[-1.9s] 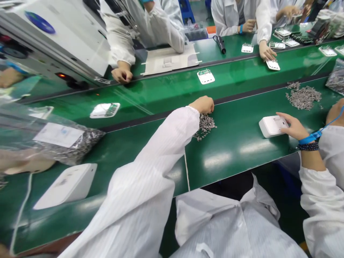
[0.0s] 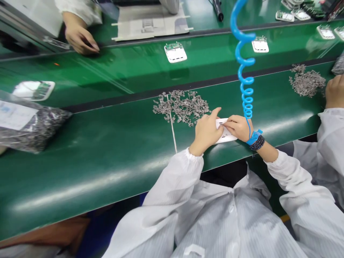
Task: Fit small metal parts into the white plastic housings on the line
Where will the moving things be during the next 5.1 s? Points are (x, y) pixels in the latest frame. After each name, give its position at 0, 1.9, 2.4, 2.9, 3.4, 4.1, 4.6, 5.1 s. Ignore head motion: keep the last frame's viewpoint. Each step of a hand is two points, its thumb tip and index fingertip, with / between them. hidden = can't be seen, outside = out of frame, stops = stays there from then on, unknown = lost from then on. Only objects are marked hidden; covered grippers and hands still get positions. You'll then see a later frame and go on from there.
white plastic housing: (225, 130) hidden (20, 172) stops
right hand: (225, 125)/(222, 128) (210, 96)/(210, 100) (215, 100)/(213, 101) (206, 110)/(201, 107) (206, 109)/(203, 106) (210, 100)/(209, 100) (205, 103)/(207, 102) (208, 102)/(207, 102)

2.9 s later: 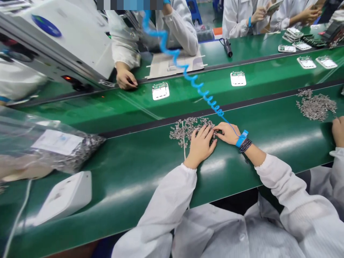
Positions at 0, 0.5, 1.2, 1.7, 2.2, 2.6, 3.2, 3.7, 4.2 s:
left hand: (216, 140)/(216, 130) (218, 141)/(214, 128) (215, 139)/(215, 130) (218, 130)/(219, 129) (216, 131)/(218, 130) (214, 131)/(216, 127) stops
right hand: (217, 134)/(212, 130) (217, 132)/(214, 130) (221, 125)/(220, 124) (217, 129)/(218, 127) (219, 128)/(218, 127) (216, 129)/(217, 128) (216, 132)/(215, 131) (215, 132)/(213, 133) (219, 129)/(216, 128)

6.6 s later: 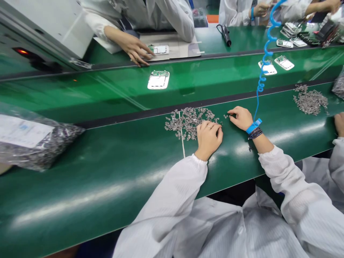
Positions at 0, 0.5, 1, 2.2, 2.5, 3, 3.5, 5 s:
white plastic housing: hidden (333, 129) (333, 129) (229, 150) (229, 150) (228, 146) stops
left hand: (220, 128)/(222, 129) (220, 128)/(222, 129) (219, 128)/(221, 129) (220, 144)/(221, 135) (217, 142)/(218, 133) (220, 142)/(223, 130) stops
right hand: (231, 116)/(227, 113) (229, 116)/(227, 115) (336, 100)/(316, 101) (224, 134)/(221, 125) (224, 118)/(223, 117) (231, 130)/(227, 129) (225, 140)/(221, 142) (227, 139)/(223, 134)

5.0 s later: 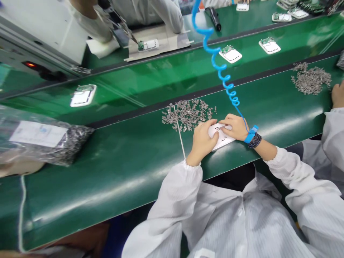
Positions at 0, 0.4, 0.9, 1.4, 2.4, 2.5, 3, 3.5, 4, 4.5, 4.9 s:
white plastic housing: (221, 135) (222, 134) (218, 142) (87, 174) (60, 177) (57, 177) outside outside outside outside hidden
white plastic housing: hidden hidden hidden hidden hidden hidden hidden (306, 114) (306, 114) (281, 114) (231, 131)
left hand: (216, 132)/(217, 122) (220, 133)/(220, 123) (216, 154)/(214, 130) (108, 171)/(68, 173) unknown
right hand: (222, 128)/(218, 124) (222, 127)/(219, 125) (227, 113)/(223, 111) (218, 110)/(212, 108) (216, 109)/(216, 109) (216, 109)/(216, 109) (220, 107)/(216, 105) (220, 107)/(215, 106) (222, 103)/(218, 102) (287, 98)/(285, 99) (229, 112)/(227, 114)

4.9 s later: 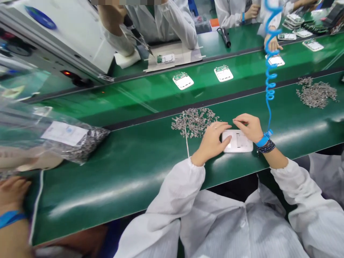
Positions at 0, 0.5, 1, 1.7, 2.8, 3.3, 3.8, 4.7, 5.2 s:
white plastic housing: (237, 141) (231, 144) (229, 145) (229, 145) (198, 156) (155, 157) (90, 159) hidden hidden
white plastic housing: hidden hidden hidden hidden outside outside outside outside (292, 112)
left hand: (229, 136)/(232, 128) (228, 140)/(230, 124) (225, 138)/(230, 123) (224, 140)/(226, 130) (195, 165)/(186, 145) unknown
right hand: (235, 122)/(233, 124) (231, 137)/(228, 138) (231, 137)/(231, 141) (234, 127)/(229, 127) (247, 119)/(246, 120) (231, 109)/(232, 112) (227, 104)/(226, 105) (239, 103)/(235, 103) (298, 106)/(292, 104)

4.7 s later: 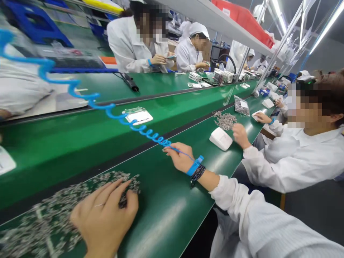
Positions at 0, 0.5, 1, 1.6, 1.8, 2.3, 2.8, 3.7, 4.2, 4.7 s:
white plastic housing: (221, 138) (217, 140) (175, 181) (170, 186) (169, 185) (171, 184) (173, 189) hidden hidden hidden
left hand: (132, 194)/(131, 187) (131, 192)/(134, 184) (173, 179)/(169, 159) (165, 181)/(165, 160) (165, 179)/(165, 162) (164, 177)/(165, 167) (175, 200)/(166, 173) unknown
right hand: (164, 150)/(159, 153) (219, 134)/(215, 133) (179, 171)/(176, 174) (169, 175)/(169, 178) (170, 178)/(168, 180) (176, 170)/(169, 172) (184, 156)/(179, 157) (180, 163)/(175, 165) (171, 165)/(165, 166) (154, 164)/(146, 163)

